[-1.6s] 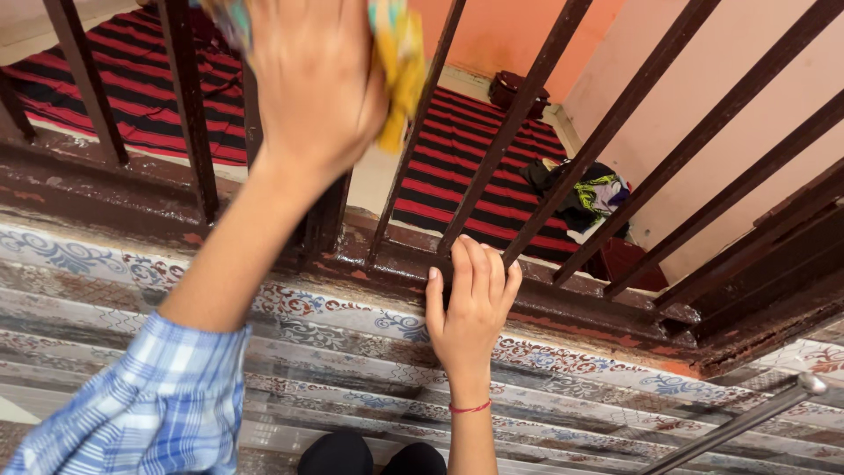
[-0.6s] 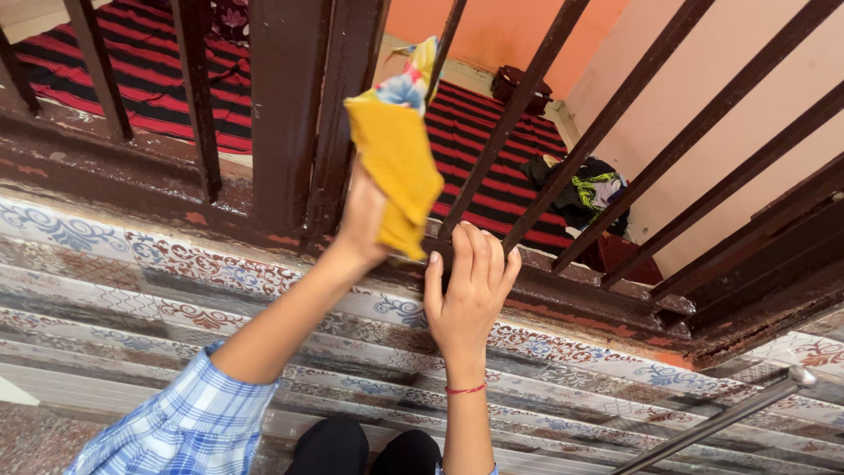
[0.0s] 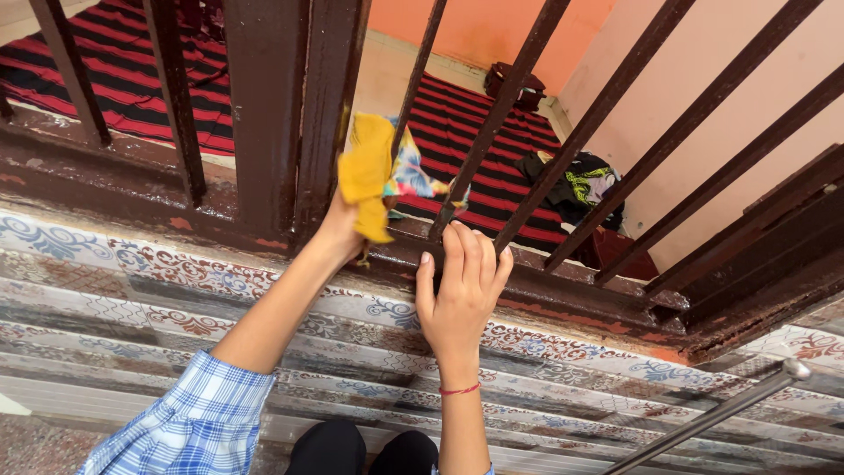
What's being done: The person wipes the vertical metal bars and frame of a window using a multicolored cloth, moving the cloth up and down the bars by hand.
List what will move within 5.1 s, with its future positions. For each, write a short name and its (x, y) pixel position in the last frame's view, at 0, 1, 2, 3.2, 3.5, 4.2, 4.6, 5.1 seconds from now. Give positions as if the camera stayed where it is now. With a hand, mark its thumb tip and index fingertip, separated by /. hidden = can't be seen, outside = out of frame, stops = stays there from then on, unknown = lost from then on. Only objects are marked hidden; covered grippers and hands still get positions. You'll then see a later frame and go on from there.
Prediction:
yellow multicolored cloth: (378, 172) (401, 195) (389, 215) (358, 270) (380, 263) (404, 291) (454, 292) (439, 290)
left hand: (378, 172)/(388, 157) (388, 215)/(382, 173) (375, 218)/(376, 212) (347, 303)/(331, 259) (391, 268)/(351, 237) (406, 315)/(388, 272) (449, 285)/(422, 262) (427, 307)/(447, 252)
right hand: (427, 255)/(449, 227) (429, 256)/(453, 224) (431, 254)/(453, 222) (430, 253)/(452, 223) (431, 253)/(452, 222) (457, 286)/(469, 256) (553, 292)/(555, 277) (554, 292)/(559, 277)

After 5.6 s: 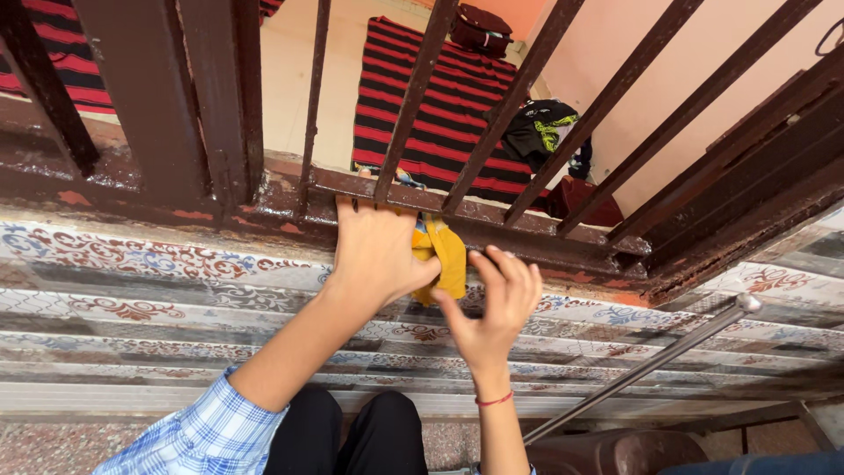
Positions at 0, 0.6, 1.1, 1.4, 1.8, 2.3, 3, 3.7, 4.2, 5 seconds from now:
yellow multicolored cloth: (438, 253) (463, 258) (439, 244) (450, 238) (452, 234) (440, 240) (452, 248) (473, 244) (493, 248) (528, 253)
left hand: (443, 251)/(403, 235) (430, 245)/(426, 224) (422, 237)/(418, 209) (410, 259)/(411, 209) (403, 248)/(406, 205) (386, 267)/(409, 200) (385, 270)/(413, 208) (378, 266)/(414, 205) (374, 268)/(412, 206) (413, 264)/(413, 208)
right hand: (441, 286)/(474, 256) (547, 256)/(552, 247) (410, 264)/(439, 216) (405, 292)/(454, 219) (385, 278)/(403, 217) (390, 287)/(410, 211) (410, 295)/(440, 213) (437, 289)/(473, 215) (459, 283)/(496, 224) (513, 266)/(535, 245)

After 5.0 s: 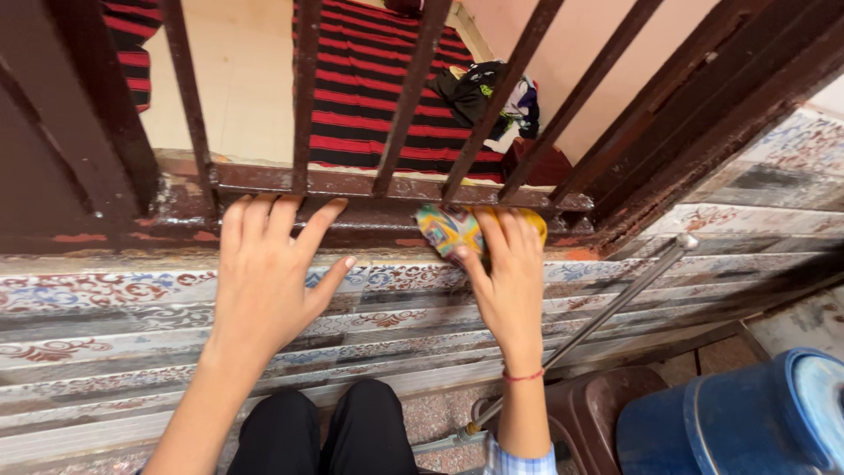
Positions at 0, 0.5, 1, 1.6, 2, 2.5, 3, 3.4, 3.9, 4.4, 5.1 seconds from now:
yellow multicolored cloth: (472, 230) (477, 224) (493, 220) (493, 220) (470, 228) (472, 229) (477, 221) (466, 232) (423, 227) (397, 224) (372, 223)
left hand: (347, 260)/(336, 198) (352, 260)/(337, 198) (357, 253)/(339, 200) (362, 250)/(334, 197) (359, 250)/(330, 199) (357, 251)/(332, 197) (354, 250)/(334, 197) (356, 258)/(332, 199) (358, 275)/(333, 201) (352, 284)/(335, 198) (308, 269)/(319, 189)
right hand: (458, 245)/(480, 219) (489, 218)/(498, 218) (498, 210)/(507, 223) (495, 214)/(498, 221) (477, 240)/(489, 220) (476, 223)/(480, 220) (471, 204)/(477, 187) (449, 240)/(463, 212) (379, 265)/(419, 212) (341, 253)/(373, 206) (298, 280)/(325, 196)

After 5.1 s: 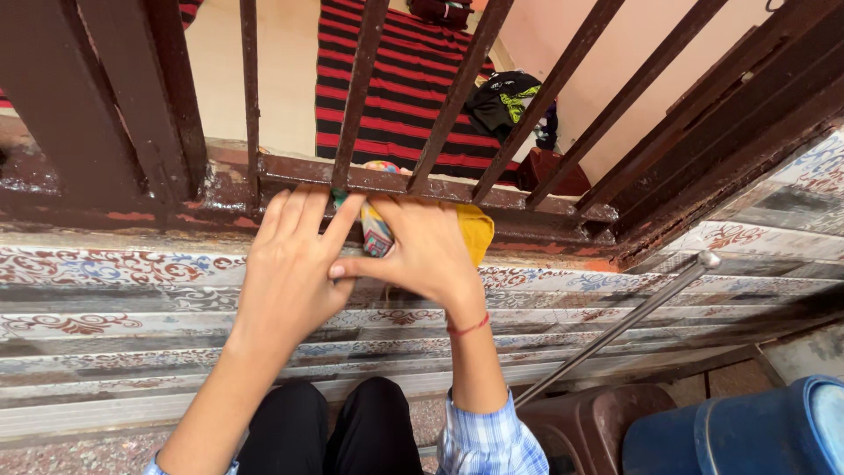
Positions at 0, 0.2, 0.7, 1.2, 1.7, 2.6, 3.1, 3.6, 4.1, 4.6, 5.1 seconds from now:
yellow multicolored cloth: (402, 222) (400, 225) (391, 225) (369, 224) (388, 224) (446, 224) (499, 223) (506, 227) (514, 234) (515, 227) (532, 233)
left hand: (338, 264)/(355, 187) (336, 274)/(348, 190) (323, 261)/(320, 192) (332, 280)/(314, 196) (347, 265)/(328, 208) (347, 265)/(326, 203) (433, 270)/(459, 203) (434, 267)/(452, 203) (438, 271)/(455, 207) stops
right hand: (331, 273)/(357, 194) (315, 305)/(356, 204) (296, 278)/(324, 194) (279, 267)/(307, 206) (358, 256)/(379, 211) (425, 245)/(451, 208) (476, 225)/(490, 195) (487, 227)/(508, 220) (470, 252)/(515, 209) (470, 225)/(494, 203) (494, 209)/(486, 196)

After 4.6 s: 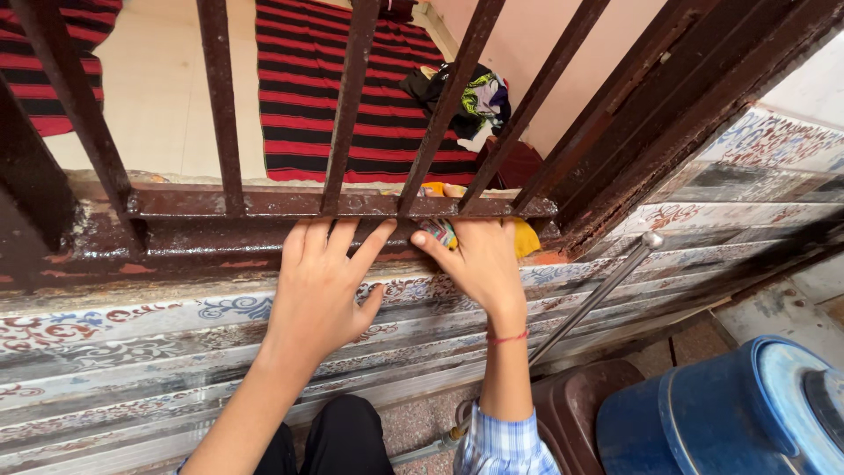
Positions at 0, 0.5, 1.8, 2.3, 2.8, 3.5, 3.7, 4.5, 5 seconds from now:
yellow multicolored cloth: (462, 232) (480, 236) (512, 263) (538, 197) (532, 202) (535, 201) (534, 209) stops
left hand: (383, 286)/(388, 219) (385, 285)/(393, 217) (349, 229)/(359, 161) (347, 234)/(354, 176) (347, 232)/(353, 176) (349, 232)/(343, 170) (349, 234)/(320, 165) (351, 236)/(322, 186) (349, 239)/(319, 184)
right hand: (412, 235)/(439, 207) (438, 215)/(430, 200) (569, 269)/(552, 243) (482, 209)/(521, 190) (496, 211)/(515, 200) (489, 214)/(523, 191) (489, 224)/(528, 203) (500, 208)/(532, 198) (521, 216)/(530, 204)

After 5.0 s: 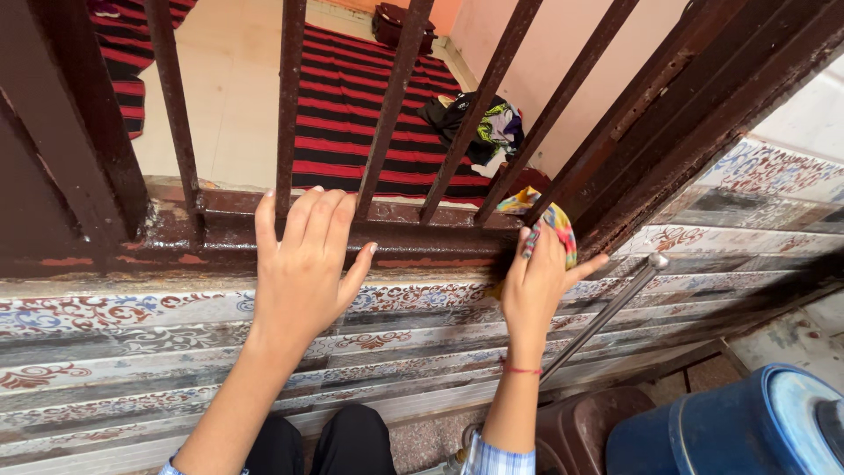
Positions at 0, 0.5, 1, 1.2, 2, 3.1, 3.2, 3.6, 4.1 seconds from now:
yellow multicolored cloth: (543, 227) (510, 320) (513, 215) (520, 219) (519, 227) (470, 211) (463, 216) stops
right hand: (528, 232)/(536, 222) (576, 294)/(540, 282) (467, 207)/(477, 199) (465, 199)/(473, 213) (464, 212)/(466, 204) (424, 222)/(463, 176) (369, 232)/(424, 182) (377, 224)/(429, 225) (392, 229)/(426, 207)

